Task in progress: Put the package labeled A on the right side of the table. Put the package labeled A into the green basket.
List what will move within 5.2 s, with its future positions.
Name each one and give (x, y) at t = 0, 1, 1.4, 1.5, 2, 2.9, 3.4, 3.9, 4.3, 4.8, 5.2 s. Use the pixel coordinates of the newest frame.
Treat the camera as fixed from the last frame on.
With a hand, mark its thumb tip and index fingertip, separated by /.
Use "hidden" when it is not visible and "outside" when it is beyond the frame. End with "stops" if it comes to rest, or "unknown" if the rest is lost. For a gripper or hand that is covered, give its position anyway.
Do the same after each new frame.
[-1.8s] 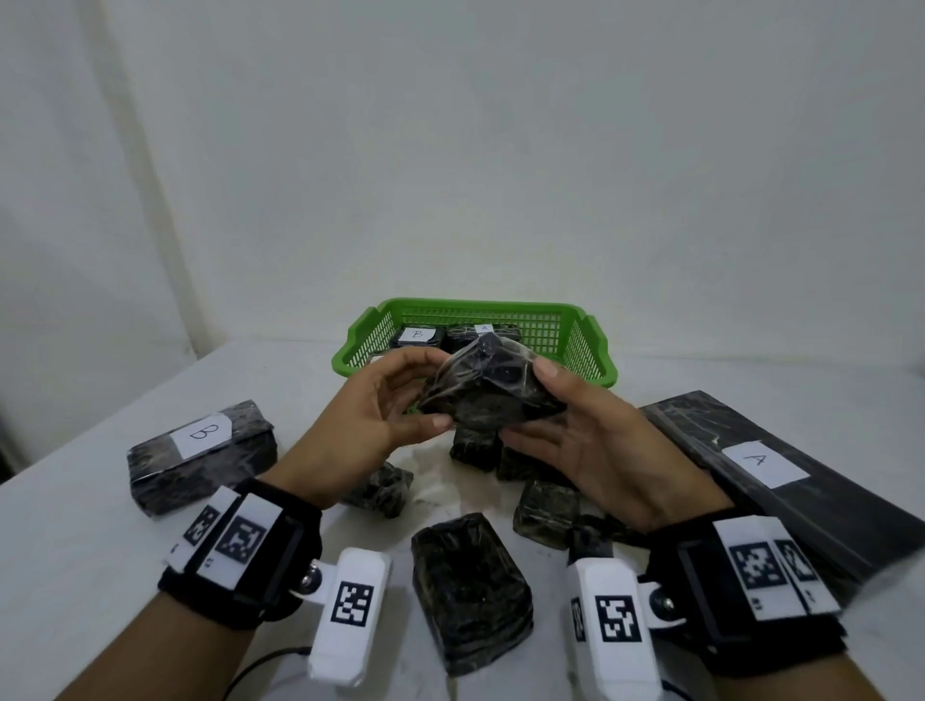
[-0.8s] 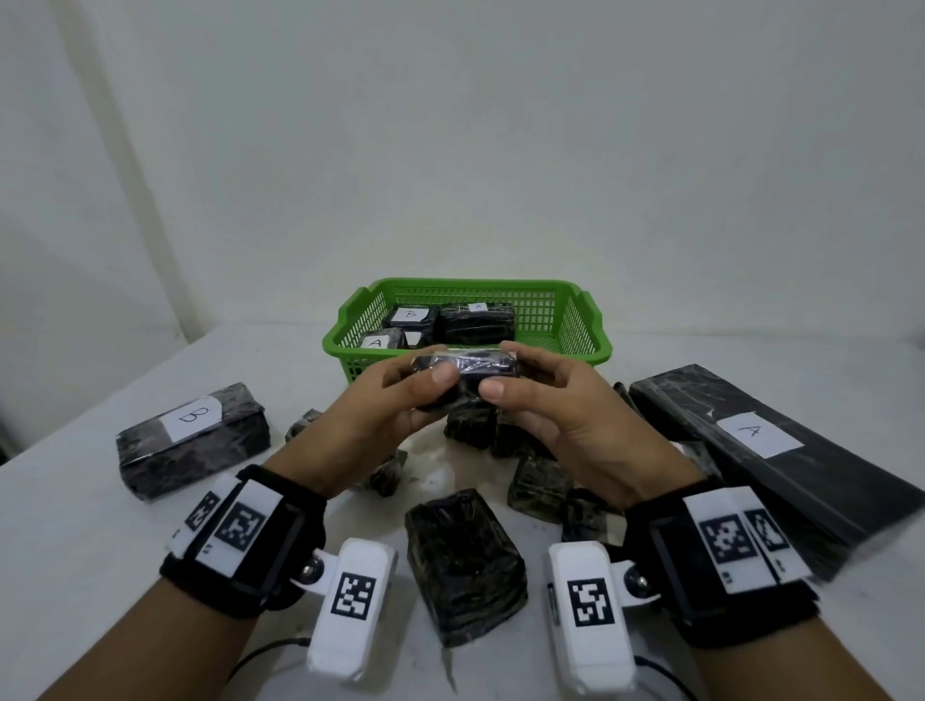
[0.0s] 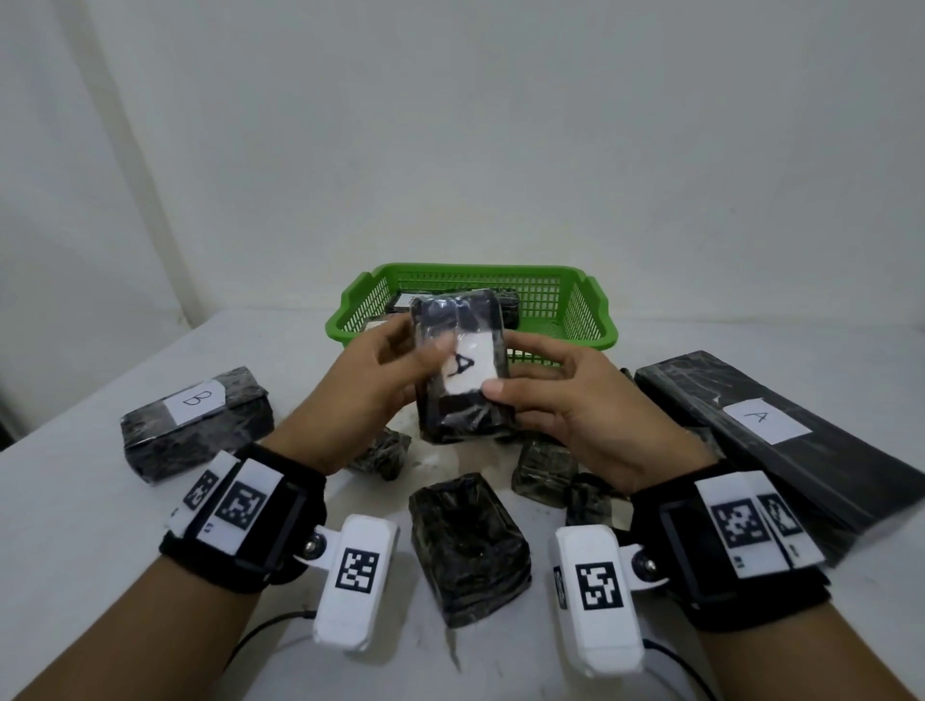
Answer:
black wrapped package labeled A: (461, 364) (474, 373) (455, 353) (456, 344) (520, 344) outside (920, 418) (917, 418) stops
small camouflage package labeled A: (523, 425) (523, 425) (523, 425) (523, 425) (523, 425) (523, 425) (523, 425) (523, 425) (523, 425) (523, 425) (520, 398)
left hand: (457, 337)/(453, 315) (462, 369)/(497, 349) (436, 336)/(476, 332) (422, 316)/(473, 324) (490, 298)/(506, 308) outside/(904, 355) unknown
right hand: (488, 397)/(488, 347) (476, 367)/(475, 347) (481, 390)/(479, 338) (476, 398)/(488, 328) (555, 317)/(553, 326) outside outside outside outside (636, 342)/(665, 280) (524, 435)/(529, 401)

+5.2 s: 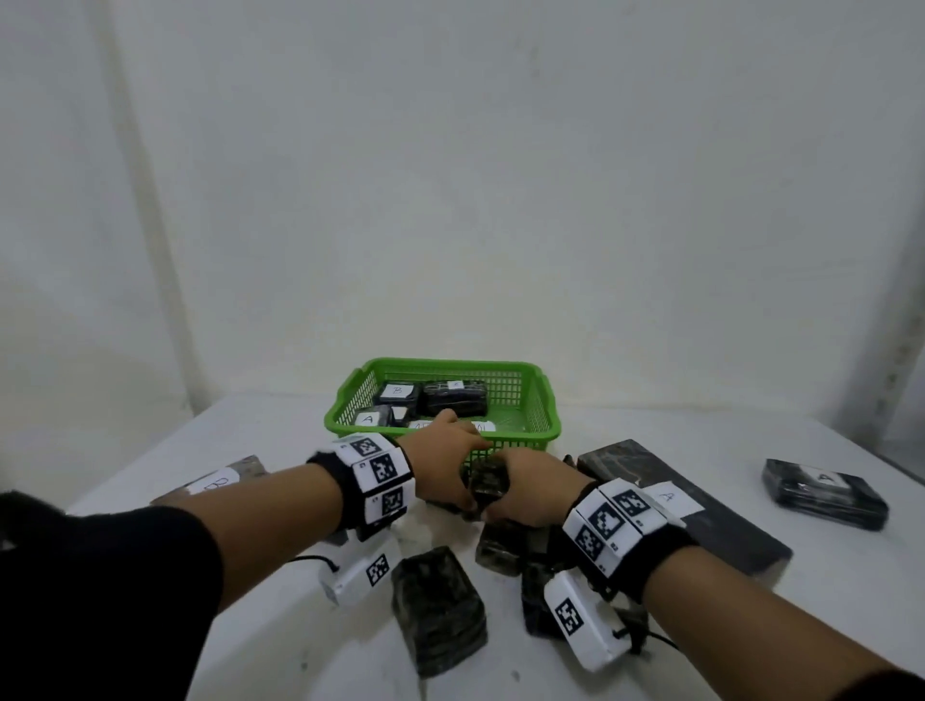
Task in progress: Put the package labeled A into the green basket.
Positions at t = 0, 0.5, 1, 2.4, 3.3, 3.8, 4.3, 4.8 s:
small camouflage package labeled A: (486, 480) (492, 486) (445, 437) (441, 450) stops
left hand: (477, 511)/(485, 446) (476, 522)/(468, 479) (440, 475)/(441, 403) (424, 478)/(432, 421) (429, 484)/(425, 419) (418, 481)/(425, 417) (415, 481)/(420, 419) (424, 489)/(423, 405)
right hand: (483, 516)/(488, 486) (486, 528)/(492, 471) (441, 446)/(453, 414) (432, 452)/(435, 421) (419, 482)/(435, 403) (424, 475)/(426, 437) (430, 467)/(423, 437) (430, 459)/(436, 420)

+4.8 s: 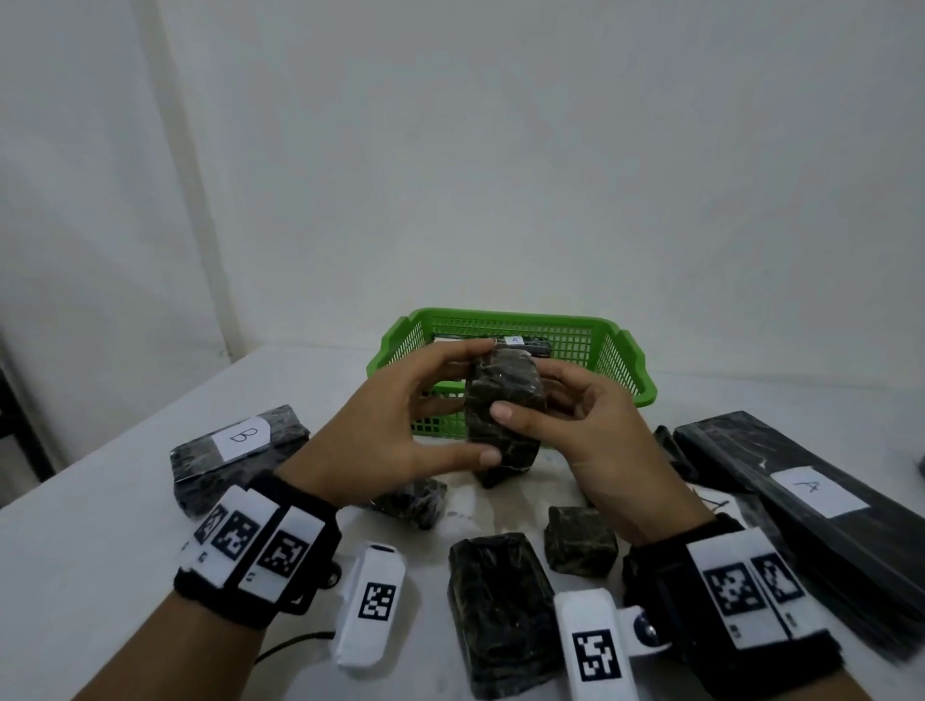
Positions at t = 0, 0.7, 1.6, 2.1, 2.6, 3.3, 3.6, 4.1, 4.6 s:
small camouflage package labeled A: (504, 406) (498, 413) (491, 399) (498, 427) (502, 427) (498, 392) (505, 406) (505, 417) (494, 409)
left hand: (498, 452)/(495, 344) (490, 437)/(496, 379) (500, 436)/(484, 350) (497, 451)/(501, 372) (502, 447)/(503, 373) (483, 425)/(472, 356) (489, 443)/(488, 365) (490, 446)/(492, 378) (483, 435)/(489, 373)
right hand: (505, 415)/(509, 366) (490, 414)/(492, 392) (491, 451)/(502, 361) (495, 410)/(489, 398) (504, 406)/(496, 394) (493, 406)/(499, 365) (509, 406)/(498, 391) (512, 416)/(502, 390) (507, 406)/(507, 369)

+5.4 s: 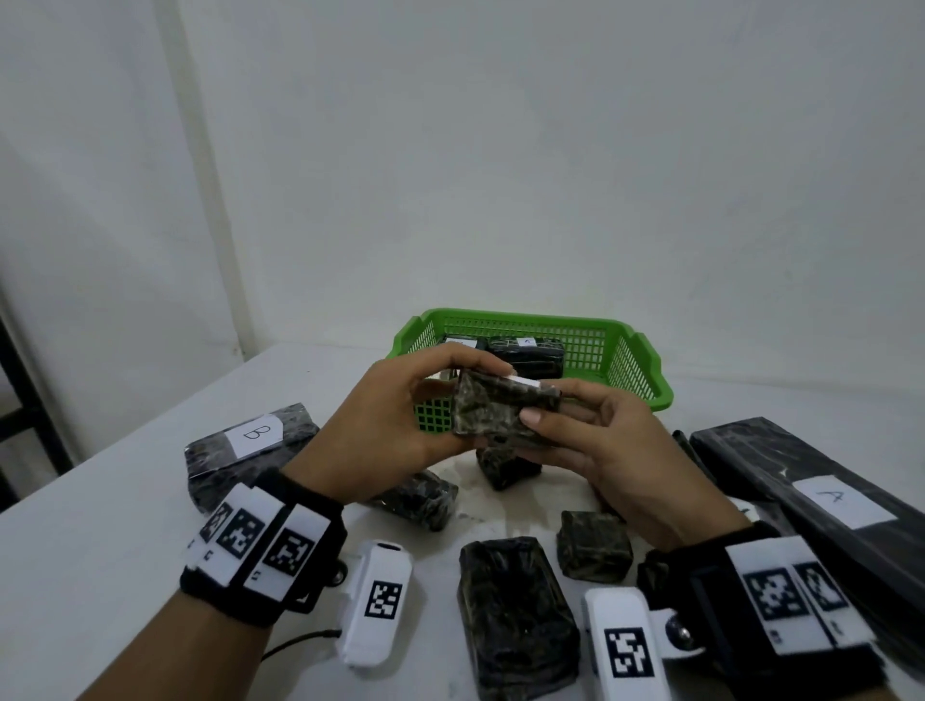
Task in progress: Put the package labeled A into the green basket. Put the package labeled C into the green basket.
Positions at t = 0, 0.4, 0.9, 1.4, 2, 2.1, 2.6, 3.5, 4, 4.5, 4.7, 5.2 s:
small camouflage package labeled A: (504, 409) (500, 410) (507, 425) (526, 396) (516, 352) (517, 354) (495, 387) (500, 374) (494, 372) (492, 361) stops
small dark package with cream label C: (507, 467) (507, 467) (507, 467) (507, 467) (507, 467) (507, 467) (507, 467) (507, 467) (507, 467) (507, 467) (507, 467) (525, 449)
left hand: (496, 436)/(507, 374) (497, 431)/(505, 368) (487, 426)/(509, 369) (479, 378)/(497, 355) (473, 298)/(475, 298) (458, 309)/(449, 300) (413, 344)/(409, 338) (415, 347)/(412, 335) (422, 344)/(415, 342) (454, 330)/(453, 298) (452, 404)/(466, 377) (506, 494)/(495, 462)
right hand: (528, 419)/(522, 394) (539, 395)/(509, 389) (536, 411)/(542, 411) (539, 401)/(533, 375) (530, 334)/(529, 341) (528, 340)/(531, 347) (507, 370)/(510, 380) (501, 370)/(519, 375) (504, 353)/(522, 360) (494, 370)/(517, 324) (496, 432)/(490, 376) (537, 486)/(517, 450)

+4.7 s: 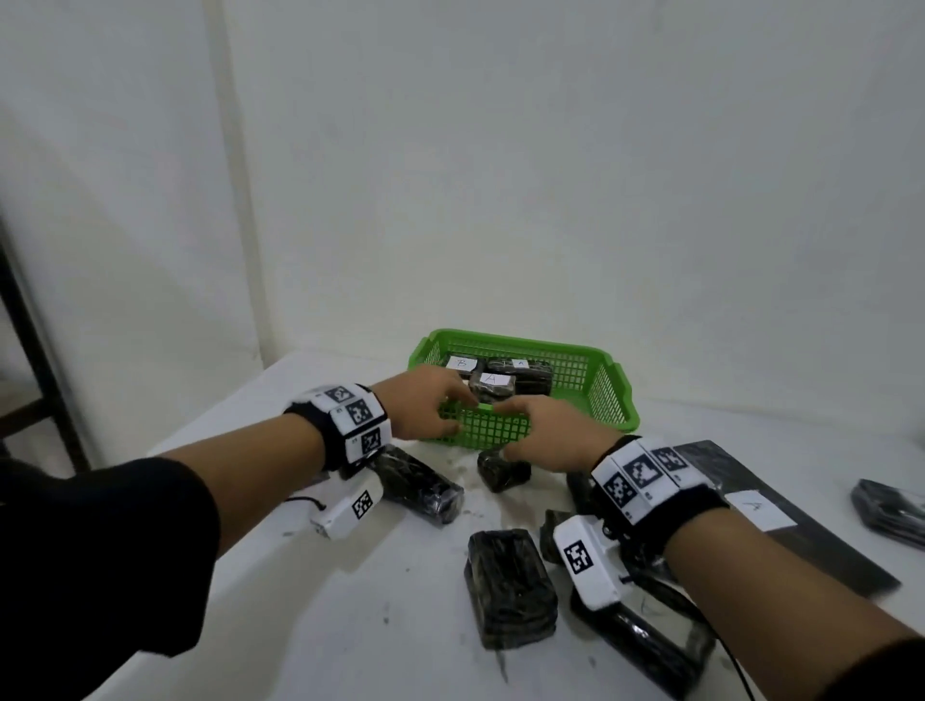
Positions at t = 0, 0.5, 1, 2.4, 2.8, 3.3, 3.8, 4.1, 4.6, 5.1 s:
small dark package with cream label C: (502, 468) (517, 459) (512, 419) (526, 425) (519, 420) (519, 425) (517, 425) (517, 416) (517, 425) (524, 417)
left hand: (463, 422)/(474, 399) (502, 496)/(494, 470) (518, 433)/(524, 403) (514, 438)/(518, 403) (518, 450)/(520, 383) (515, 449)/(522, 400) (514, 448)/(520, 402) (512, 440)/(516, 392) (514, 443)/(522, 408) (522, 447)/(524, 396)
right hand: (499, 448)/(494, 400) (527, 491)/(512, 460) (513, 435)/(514, 419) (533, 425)/(529, 409) (540, 423)/(530, 401) (529, 425)/(530, 409) (529, 432)/(529, 405) (526, 445)/(533, 402) (527, 434)/(523, 418) (526, 445)/(537, 401)

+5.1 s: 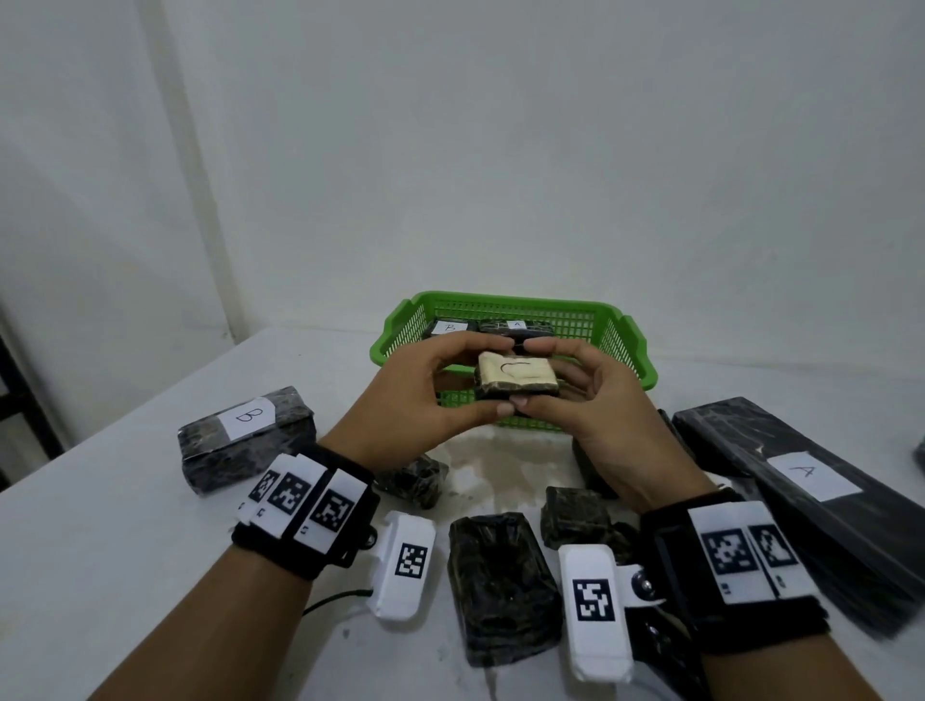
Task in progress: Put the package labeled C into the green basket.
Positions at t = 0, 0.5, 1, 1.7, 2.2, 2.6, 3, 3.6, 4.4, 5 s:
small dark package with cream label C: (516, 377) (524, 398) (522, 389) (518, 385) (520, 389) (519, 382) (508, 385) (522, 385) (507, 390) (524, 389)
left hand: (511, 409)/(511, 347) (514, 412)/(519, 362) (514, 420)/(519, 356) (508, 401)/(512, 350) (505, 398)/(509, 358) (495, 405)/(508, 343) (503, 409)/(505, 348) (521, 411)/(515, 355) (495, 411)/(497, 371) (498, 402)/(508, 359)
right hand: (517, 408)/(529, 354) (517, 388)/(519, 366) (521, 389)/(530, 357) (519, 380)/(514, 364) (524, 380)/(511, 375) (525, 392)/(530, 349) (521, 376)/(523, 349) (527, 379)/(513, 362) (533, 368)/(508, 376) (537, 377)/(530, 362)

